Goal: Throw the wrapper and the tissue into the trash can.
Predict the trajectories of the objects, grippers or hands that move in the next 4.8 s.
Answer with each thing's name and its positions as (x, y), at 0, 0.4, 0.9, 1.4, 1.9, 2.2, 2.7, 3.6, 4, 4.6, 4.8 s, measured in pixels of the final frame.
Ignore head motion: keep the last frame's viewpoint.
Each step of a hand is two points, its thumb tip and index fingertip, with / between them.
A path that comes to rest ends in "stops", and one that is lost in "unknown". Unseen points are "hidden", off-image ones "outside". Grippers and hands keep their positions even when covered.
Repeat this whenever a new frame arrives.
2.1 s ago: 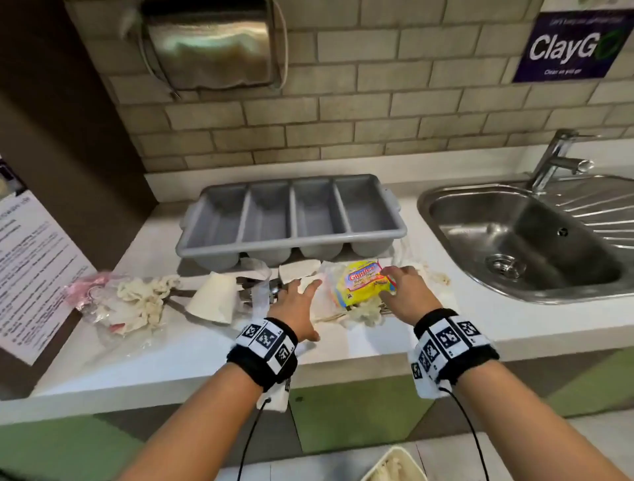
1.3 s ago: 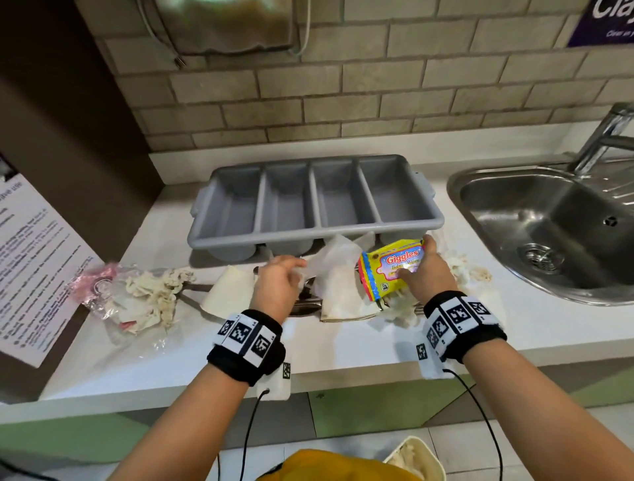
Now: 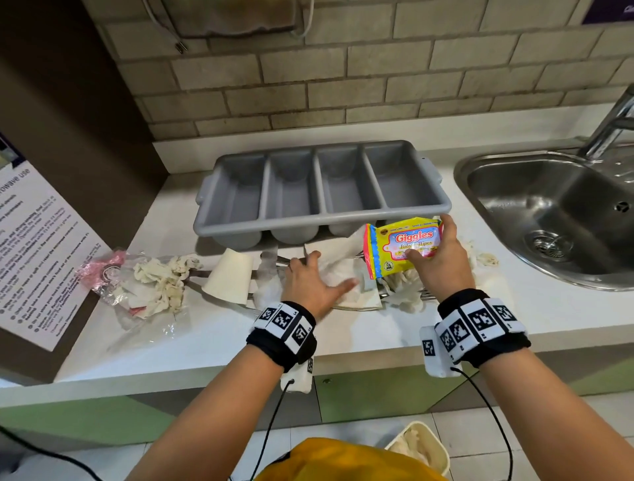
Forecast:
yellow Giggles wipes packet: (402, 247) (406, 250) (403, 252) (403, 255) (399, 259) (398, 261) (401, 264) (461, 429) outside (415, 452) (412, 456)
long translucent plastic wrapper: (342, 260) (348, 276) (351, 277) (344, 241) (302, 294) (299, 290) (297, 223) (443, 412) (413, 454) (402, 432) (412, 437)
left hand: (349, 276)/(316, 255) (336, 295)/(331, 270) (343, 294)/(340, 275) (305, 252)/(323, 227) (290, 287)/(262, 263) (270, 278)/(265, 264) (263, 244)/(257, 229) (408, 413)/(409, 400) (394, 469)/(384, 458) (402, 471)/(393, 471) (404, 467)/(396, 462)
right hand: (410, 252)/(437, 217) (414, 256)/(444, 218) (411, 258)/(440, 219) (412, 260)/(442, 221) (408, 263)/(439, 223) (407, 265)/(439, 225) (408, 268)/(443, 228) (463, 436)/(495, 415) outside (419, 473)/(422, 447) (422, 472)/(421, 459)

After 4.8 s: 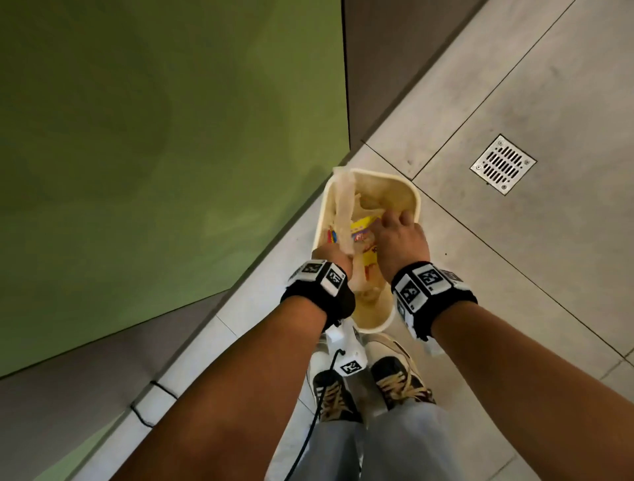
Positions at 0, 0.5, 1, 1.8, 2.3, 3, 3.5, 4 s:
yellow Giggles wipes packet: (359, 236) (380, 239) stops
long translucent plastic wrapper: (344, 206) (369, 225) (366, 218) hidden hidden hidden hidden hidden
left hand: (354, 262)/(341, 260) (357, 262)/(333, 243) (343, 261)/(332, 235) unknown
right hand: (385, 247)/(375, 226) (388, 277)/(378, 246) (487, 289)/(457, 230) unknown

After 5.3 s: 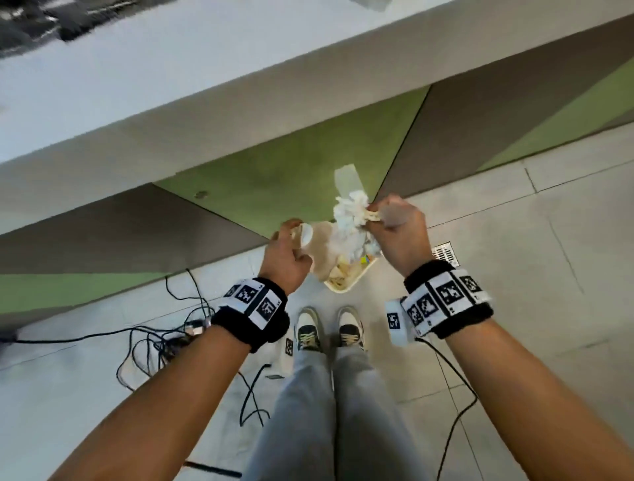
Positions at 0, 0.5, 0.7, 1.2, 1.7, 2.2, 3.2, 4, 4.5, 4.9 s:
flattened white paper cup: (317, 244) (338, 247) (342, 247) (346, 253) stops
crumpled white tissue with plastic strip: (352, 214) (351, 240) (351, 241) (355, 244) (354, 247) (354, 247) hidden hidden hidden hidden
left hand: (304, 257)/(300, 223) (338, 259)/(334, 235) (342, 258)/(339, 237) (341, 263)/(343, 242) (338, 269)/(337, 250) (332, 255)/(337, 250) outside outside outside unknown
right hand: (359, 228)/(364, 221) (356, 249)/(355, 247) (356, 245)/(355, 244) (351, 267)/(352, 252) (362, 258)/(369, 250) (380, 269)/(383, 253) outside outside outside (629, 4)/outside

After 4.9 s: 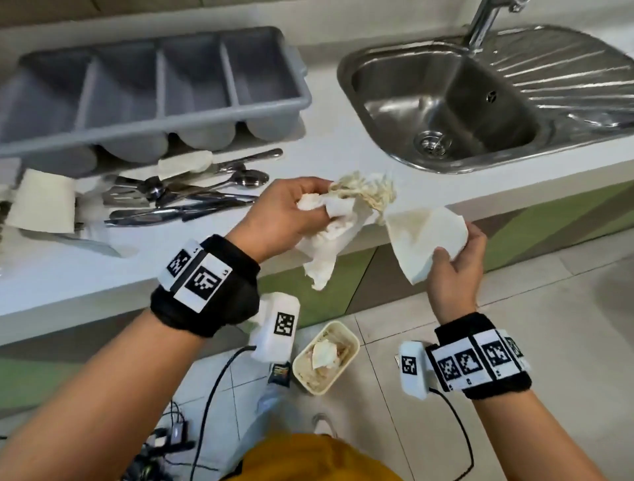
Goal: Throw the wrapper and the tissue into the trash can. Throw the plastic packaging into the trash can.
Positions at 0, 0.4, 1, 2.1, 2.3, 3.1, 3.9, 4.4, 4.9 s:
stained crumpled tissue: (343, 213) (347, 340) (336, 359) (317, 360) (318, 366) (318, 366) hidden hidden hidden
flattened white paper cup: (424, 239) (406, 318) (358, 344) (334, 352) (332, 355) (334, 355) (334, 355) hidden hidden
flattened white paper cup: (43, 201) (43, 201) (43, 201) (43, 201) (43, 201) (43, 201) (43, 201) (43, 201) (29, 186)
crushed white paper cup: (184, 165) (184, 165) (184, 165) (184, 165) (184, 165) (184, 165) (184, 165) (184, 165) (171, 169)
left hand: (337, 206)/(341, 191) (343, 336)/(351, 327) (328, 365)/(333, 361) (322, 378)/(319, 372) (321, 387)/(319, 371) (329, 319)/(335, 314) (55, 219)/(60, 202) (40, 212)/(5, 164) (48, 210)/(28, 167)
right hand: (439, 247)/(454, 219) (420, 327)/(431, 307) (366, 352)/(372, 336) (326, 371)/(333, 350) (324, 374)/(332, 353) (380, 351)/(371, 328) (224, 229)/(212, 212) (193, 183)/(170, 162) (185, 169)/(166, 161)

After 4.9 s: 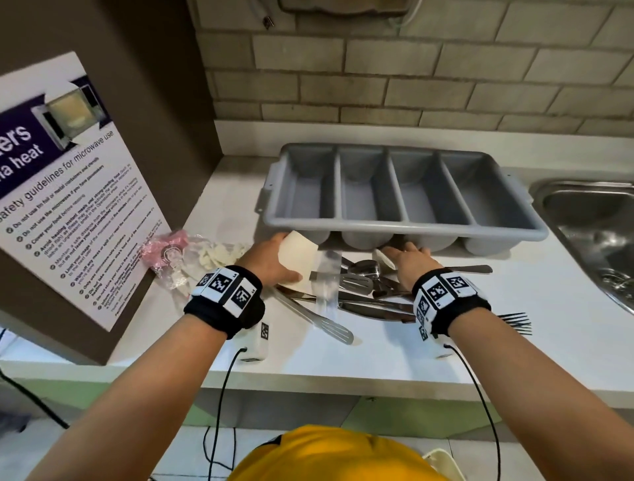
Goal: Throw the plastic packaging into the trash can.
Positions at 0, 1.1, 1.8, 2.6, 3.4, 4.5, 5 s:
flattened white paper cup: (297, 256) (595, 446) outside outside outside stops
crushed white paper cup: (384, 259) (612, 454) outside (434, 480) outside stops
crumpled white tissue wad: (216, 256) (216, 256) (216, 256) (216, 256) (216, 256) (216, 256) (226, 268)
left hand: (300, 278)/(288, 235) (554, 440)/(555, 364) outside/(419, 465) outside (543, 468)/(537, 454) (251, 284)/(223, 239) (207, 265)/(210, 252)
right hand: (408, 266)/(381, 251) outside/(633, 437) outside outside outside/(562, 457) (331, 288)/(319, 266) (327, 284)/(318, 274)

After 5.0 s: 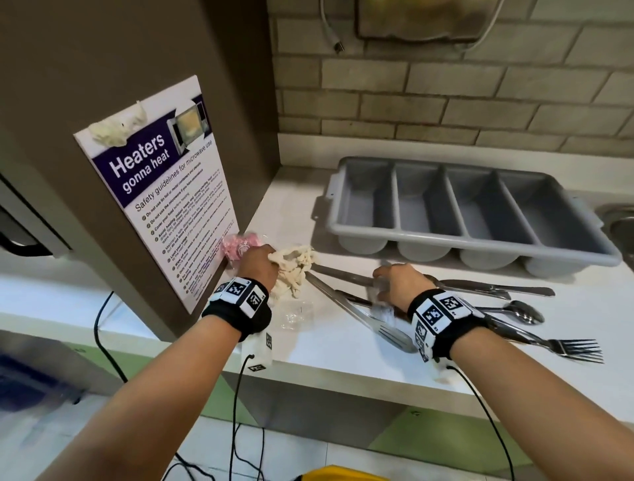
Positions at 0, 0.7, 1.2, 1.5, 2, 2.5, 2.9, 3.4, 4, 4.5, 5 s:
crumpled white tissue wad: (289, 268) (288, 268) (288, 273) (272, 226) (474, 281) outside outside outside outside stops
small clear plastic wrapper: (380, 296) (384, 280) (392, 282) (399, 281) (554, 365) outside outside outside hidden hidden hidden
left hand: (273, 264)/(275, 252) (262, 257)/(285, 235) (278, 280)/(290, 261) (275, 240)/(275, 224) (470, 305)/(481, 274) outside outside outside outside outside (456, 398)/(451, 378)
right hand: (384, 292)/(375, 281) (404, 263)/(398, 263) (407, 260)/(403, 260) (421, 258)/(415, 258) (590, 345)/(607, 349) outside outside outside outside outside outside/(550, 451)

